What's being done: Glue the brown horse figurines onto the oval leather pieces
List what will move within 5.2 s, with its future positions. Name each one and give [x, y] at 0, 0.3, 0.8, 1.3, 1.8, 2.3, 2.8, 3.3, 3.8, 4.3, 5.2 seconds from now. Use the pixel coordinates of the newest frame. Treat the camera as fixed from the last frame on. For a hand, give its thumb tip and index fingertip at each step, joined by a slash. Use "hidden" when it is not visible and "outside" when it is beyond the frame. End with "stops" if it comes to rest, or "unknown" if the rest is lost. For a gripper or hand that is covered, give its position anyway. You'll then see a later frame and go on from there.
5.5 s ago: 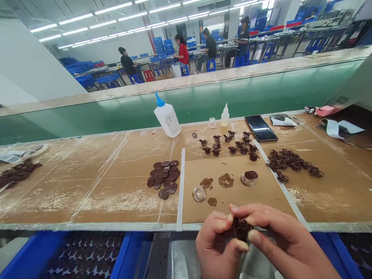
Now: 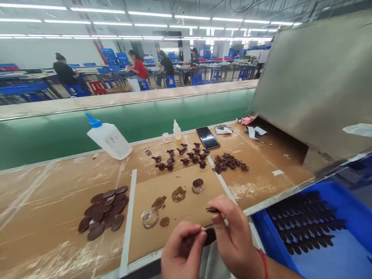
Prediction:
brown horse figurine: [213, 210] [213, 198] [209, 201] [208, 199] [202, 188] [201, 183] [200, 183] [200, 183] [200, 185] [200, 184] [203, 180]
brown oval leather piece: [209, 236] [210, 233] [209, 231] [202, 234] [185, 234] [186, 245] [184, 247] [187, 248] [186, 247] [188, 247] [184, 246]
left hand: [206, 233]/[200, 233] [205, 228]/[203, 227] [214, 240]/[213, 235] [206, 249]/[197, 220] [183, 246]/[184, 222] [185, 260]/[187, 232] [187, 268]/[186, 234] [187, 270]/[190, 234] [187, 268]/[188, 233] [188, 267]/[192, 235] [186, 264]/[186, 233]
right hand: [215, 214]/[208, 209] [213, 201]/[210, 199] [209, 203]/[207, 200] [208, 201]/[204, 201] [200, 188]/[202, 192] [200, 186]/[203, 188] [200, 187]/[203, 187] [199, 187]/[203, 187] [199, 187]/[202, 187] [198, 188]/[202, 188] [201, 185]/[205, 185]

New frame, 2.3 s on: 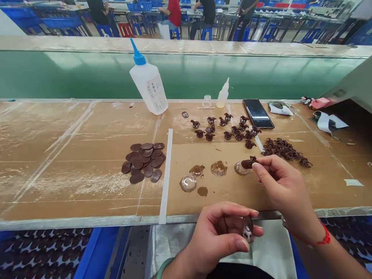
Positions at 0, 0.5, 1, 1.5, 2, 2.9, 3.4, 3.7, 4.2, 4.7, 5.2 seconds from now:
brown horse figurine: [253, 161] [249, 161] [249, 161] [248, 162] [248, 162] [256, 159] [251, 160] [249, 161] [248, 161] [257, 173] [263, 208]
brown oval leather piece: [248, 228] [245, 228] [245, 229] [244, 228] [245, 228] [243, 227] [243, 228] [242, 228] [242, 228] [237, 217] [252, 228]
left hand: [251, 246]/[247, 213] [252, 254]/[248, 215] [250, 255]/[248, 216] [250, 253]/[247, 215] [251, 253]/[249, 217] [250, 249]/[244, 213] [248, 250]/[245, 214] [248, 249]/[246, 216] [248, 249]/[245, 214] [244, 231]/[236, 202] [260, 245]/[246, 211]
right hand: [252, 165]/[252, 168] [249, 165]/[250, 166] [248, 165]/[250, 166] [248, 165]/[249, 165] [247, 165]/[248, 166] [254, 164]/[255, 164] [250, 164]/[251, 166] [249, 165]/[251, 168] [248, 165]/[250, 167] [261, 171]/[256, 178] [269, 208]/[256, 201]

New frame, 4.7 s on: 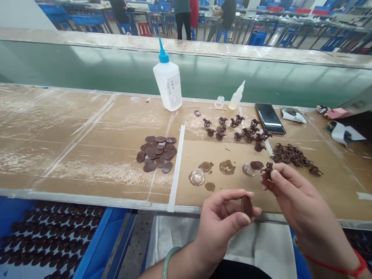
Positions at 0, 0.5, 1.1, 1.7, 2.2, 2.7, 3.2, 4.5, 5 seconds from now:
brown horse figurine: [267, 172] [272, 203] [271, 216] [268, 220] [269, 226] [273, 229] [270, 233] [269, 240] [273, 245]
brown oval leather piece: [247, 207] [262, 217] [262, 222] [263, 222] [263, 227] [267, 230] [266, 235] [263, 241] [261, 241]
left hand: [253, 220]/[246, 194] [268, 232]/[257, 202] [272, 240]/[256, 207] [276, 245]/[257, 211] [277, 252]/[256, 217] [280, 256]/[258, 222] [281, 268]/[258, 227] [279, 276]/[258, 236] [275, 275]/[256, 236]
right hand: [271, 170]/[265, 177] [278, 203]/[265, 196] [274, 218]/[268, 221] [275, 225]/[270, 228] [274, 229]/[270, 233] [277, 236]/[274, 235] [273, 242]/[271, 234] [274, 253]/[260, 242] [274, 254]/[271, 249]

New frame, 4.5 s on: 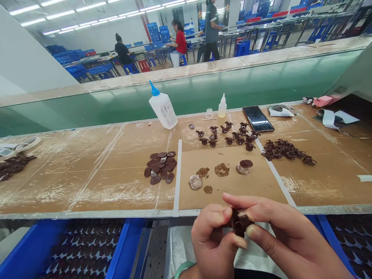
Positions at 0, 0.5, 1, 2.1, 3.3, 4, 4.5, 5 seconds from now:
brown horse figurine: [243, 222] [242, 224] [243, 223] [242, 223] [254, 217] [257, 217] [257, 207] [231, 145]
brown oval leather piece: [236, 222] [235, 223] [235, 224] [235, 223] [240, 211] [242, 210] [245, 205] [230, 149]
left hand: [247, 247]/[232, 219] [245, 247]/[232, 220] [244, 249]/[233, 221] [245, 247]/[231, 222] [245, 230]/[232, 204] [251, 229]/[234, 204] [241, 233]/[227, 193] unknown
right hand: [245, 231]/[238, 226] [244, 231]/[239, 226] [245, 233]/[239, 224] [246, 231]/[239, 224] [254, 215]/[242, 204] [258, 213]/[242, 200] [254, 198]/[249, 195] [232, 146]/[235, 145]

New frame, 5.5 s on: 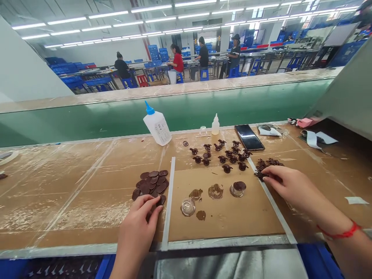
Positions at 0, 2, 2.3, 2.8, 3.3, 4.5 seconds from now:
brown horse figurine: [260, 175] hidden [236, 231] [241, 227] [235, 223] [247, 182]
brown oval leather piece: [160, 200] [203, 235] [220, 250] [225, 253] [201, 236] [218, 240]
left hand: [160, 205]/[161, 199] [199, 232]/[198, 228] [221, 240]/[227, 241] outside/[227, 236] [201, 256]/[201, 225] [224, 262]/[217, 230]

